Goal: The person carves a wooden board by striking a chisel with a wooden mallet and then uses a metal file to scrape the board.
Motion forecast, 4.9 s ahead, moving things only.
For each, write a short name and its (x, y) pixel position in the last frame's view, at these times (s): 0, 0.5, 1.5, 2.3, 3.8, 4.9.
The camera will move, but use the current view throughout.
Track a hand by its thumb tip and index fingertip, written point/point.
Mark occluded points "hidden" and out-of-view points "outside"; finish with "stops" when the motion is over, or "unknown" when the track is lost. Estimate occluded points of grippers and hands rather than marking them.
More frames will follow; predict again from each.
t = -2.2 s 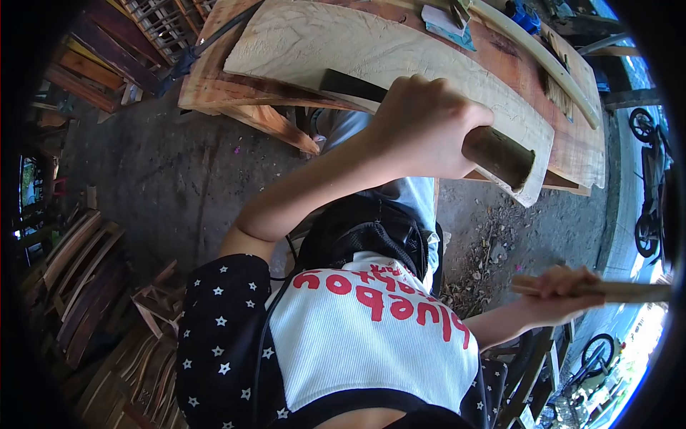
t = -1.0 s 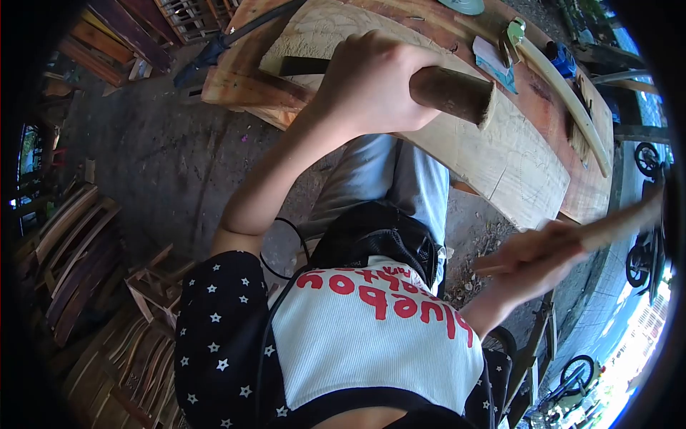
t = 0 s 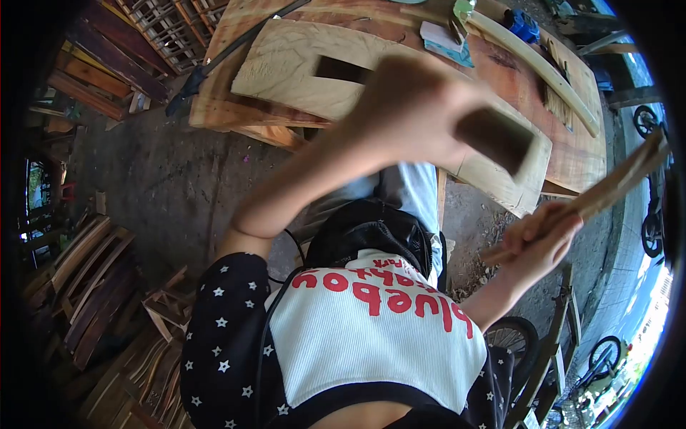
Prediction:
wooden-handled chisel: (474, 129) (553, 224) (487, 119) (393, 55) (545, 137) (431, 44)
wooden stick mallet: (587, 202) (601, 341) (555, 142) (481, 88) (591, 186) (580, 210)
left hand: (467, 132)/(479, 113) (537, 220)/(544, 215) (474, 117)/(481, 100) (400, 63)/(392, 45) (534, 143)/(535, 140) (435, 54)/(438, 36)
right hand: (582, 223)/(551, 198) (602, 354)/(603, 319) (575, 242)/(554, 210) (491, 143)/(454, 141) (584, 233)/(557, 222) (578, 207)/(547, 178)

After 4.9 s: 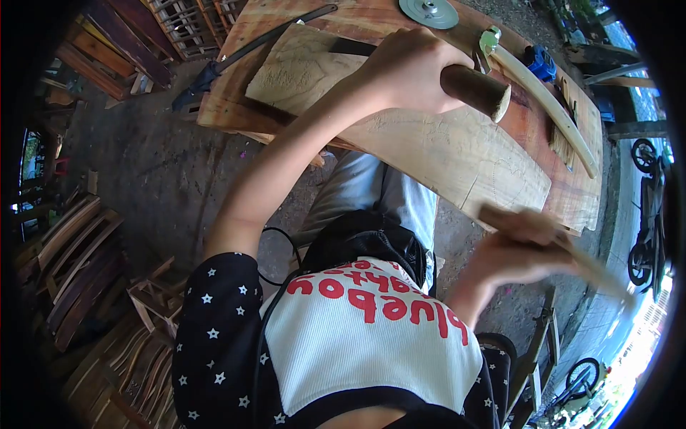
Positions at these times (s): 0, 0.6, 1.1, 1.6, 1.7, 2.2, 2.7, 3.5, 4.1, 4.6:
wooden-handled chisel: (457, 82) (393, 42) (406, 35) (546, 255) (547, 243) (532, 188) (496, 131) (420, 60) (381, 38) (545, 265)
wooden stick mallet: (568, 255) (545, 153) (565, 196) (588, 345) (577, 370) (570, 337) (531, 189) (480, 130) (539, 187) (569, 338)
left hand: (459, 93)/(465, 75) (406, 59)/(408, 30) (438, 57)/(437, 38) (531, 249)/(536, 243) (532, 241)/(538, 234) (523, 189)/(535, 178) (489, 130)/(491, 119) (432, 66)/(422, 54) (421, 57)/(415, 37) (531, 260)/(536, 254)
right hand: (567, 253)/(543, 224) (531, 176)/(493, 163) (548, 213)/(520, 196) (585, 352)/(582, 324) (578, 377)/(585, 345) (573, 328)/(565, 297) (518, 254)/(495, 235) (480, 215)/(476, 204) (510, 214)/(488, 207) (567, 341)/(563, 318)

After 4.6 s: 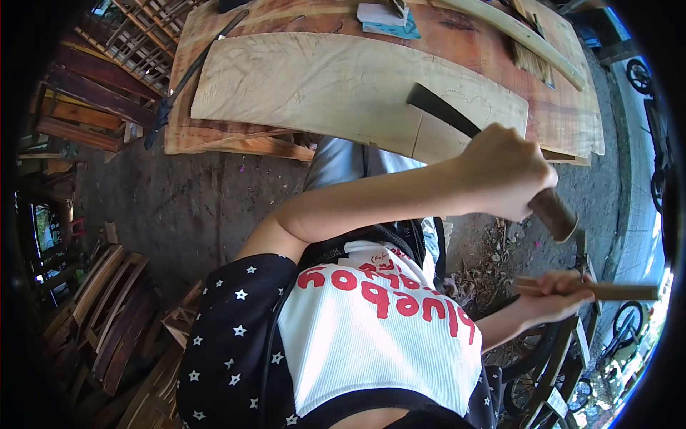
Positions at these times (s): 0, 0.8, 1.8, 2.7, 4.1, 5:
wooden-handled chisel: (542, 202) (480, 117) (368, 49) (261, 33) (514, 216) (424, 132)
wooden stick mallet: (596, 291) (607, 280) (425, 129) (421, 58) (553, 313) (499, 160)
left hand: (523, 199)/(527, 190) (472, 121)/(475, 107) (366, 56)/(359, 35) (283, 28)/(269, 23) (495, 206)/(497, 196) (412, 140)/(409, 128)
right hand: (594, 295)/(585, 266) (596, 292)/(585, 257) (490, 200)/(470, 176) (407, 104)/(388, 113) (556, 348)/(555, 316) (474, 247)/(462, 234)

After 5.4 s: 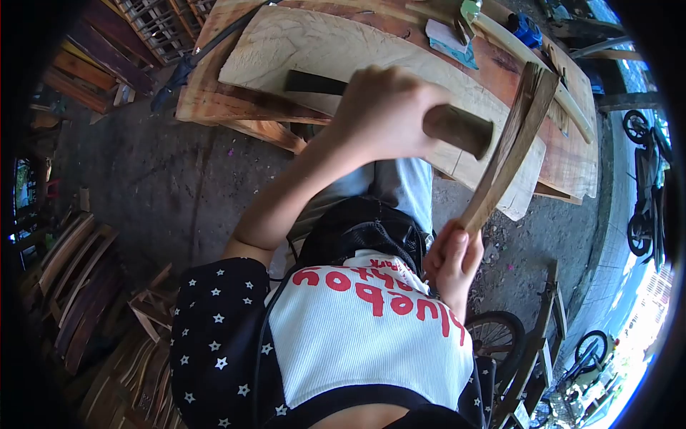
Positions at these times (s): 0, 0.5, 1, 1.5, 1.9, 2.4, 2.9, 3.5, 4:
wooden-handled chisel: (439, 121) (369, 82) (335, 36) (539, 252) (523, 192) (511, 169) (465, 114) (413, 80) (385, 73)
wooden stick mallet: (502, 166) (556, 189) (562, 180) (598, 328) (567, 277) (553, 281) (548, 186) (480, 133) (573, 236)
left hand: (436, 122)/(434, 112) (368, 84)/(366, 68) (365, 45)/(356, 21) (521, 245)/(527, 237) (506, 186)/(513, 181) (501, 163)/(501, 155) (459, 118)/(460, 104) (412, 85)/(407, 69) (387, 77)/(380, 59)
right hand: (504, 262)/(480, 248) (527, 223)/(491, 224) (538, 207)/(510, 200) (597, 335)/(591, 308) (532, 293)/(523, 280) (548, 298)/(531, 263) (499, 234)/(493, 219) (487, 209)/(474, 203) (580, 251)/(564, 210)

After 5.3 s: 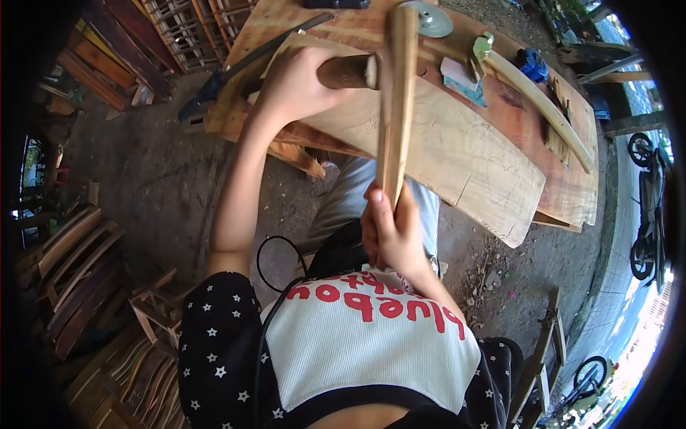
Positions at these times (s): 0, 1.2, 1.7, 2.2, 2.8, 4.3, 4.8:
wooden-handled chisel: (332, 73) (445, 62) stops
wooden stick mallet: (394, 134) (591, 149) (589, 158) stops
long metal file with dark handle: (249, 60) (249, 60) (253, 53) (182, 136) (265, 108) (263, 163) (265, 165)
pale wooden board: (423, 131) (447, 138) (388, 123) (344, 136) (319, 155) (322, 148) (323, 143)
left hand: (357, 84)/(348, 62) (381, 58)/(373, 51) (213, 89)/(207, 86) (176, 188)/(175, 191) (252, 179)/(256, 183) (257, 208)/(259, 208) (261, 206)/(262, 207)
right hand: (372, 193)/(369, 200) (591, 180)/(601, 173) (488, 179)/(495, 152) (344, 152)/(384, 80) (332, 189)/(335, 106) (336, 184)/(341, 103) unknown

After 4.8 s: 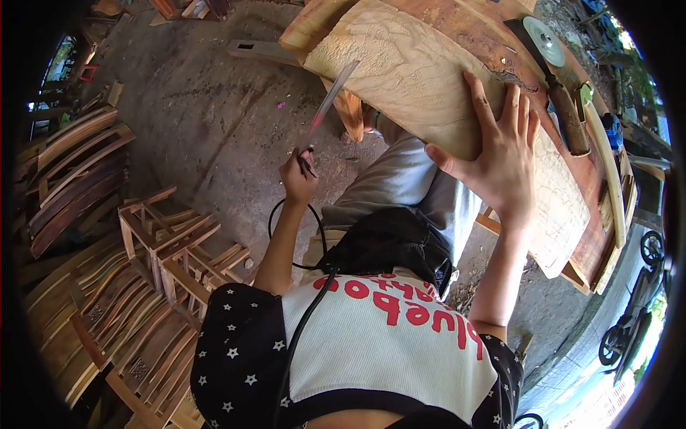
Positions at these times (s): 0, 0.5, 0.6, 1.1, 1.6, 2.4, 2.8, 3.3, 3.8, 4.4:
long metal file with dark handle: (325, 107) (329, 97) (324, 98) (329, 90) (330, 83) (333, 67) (335, 61) (333, 46) (345, 46) (324, 109)
left hand: (307, 150)/(307, 151) (312, 139)/(313, 140) (308, 143)/(308, 145) (311, 137)/(311, 141) (312, 135)/(312, 139) (326, 120)/(327, 130) (331, 116)/(331, 127) (327, 117)/(327, 132) (336, 116)/(335, 124) (312, 149)/(313, 154)

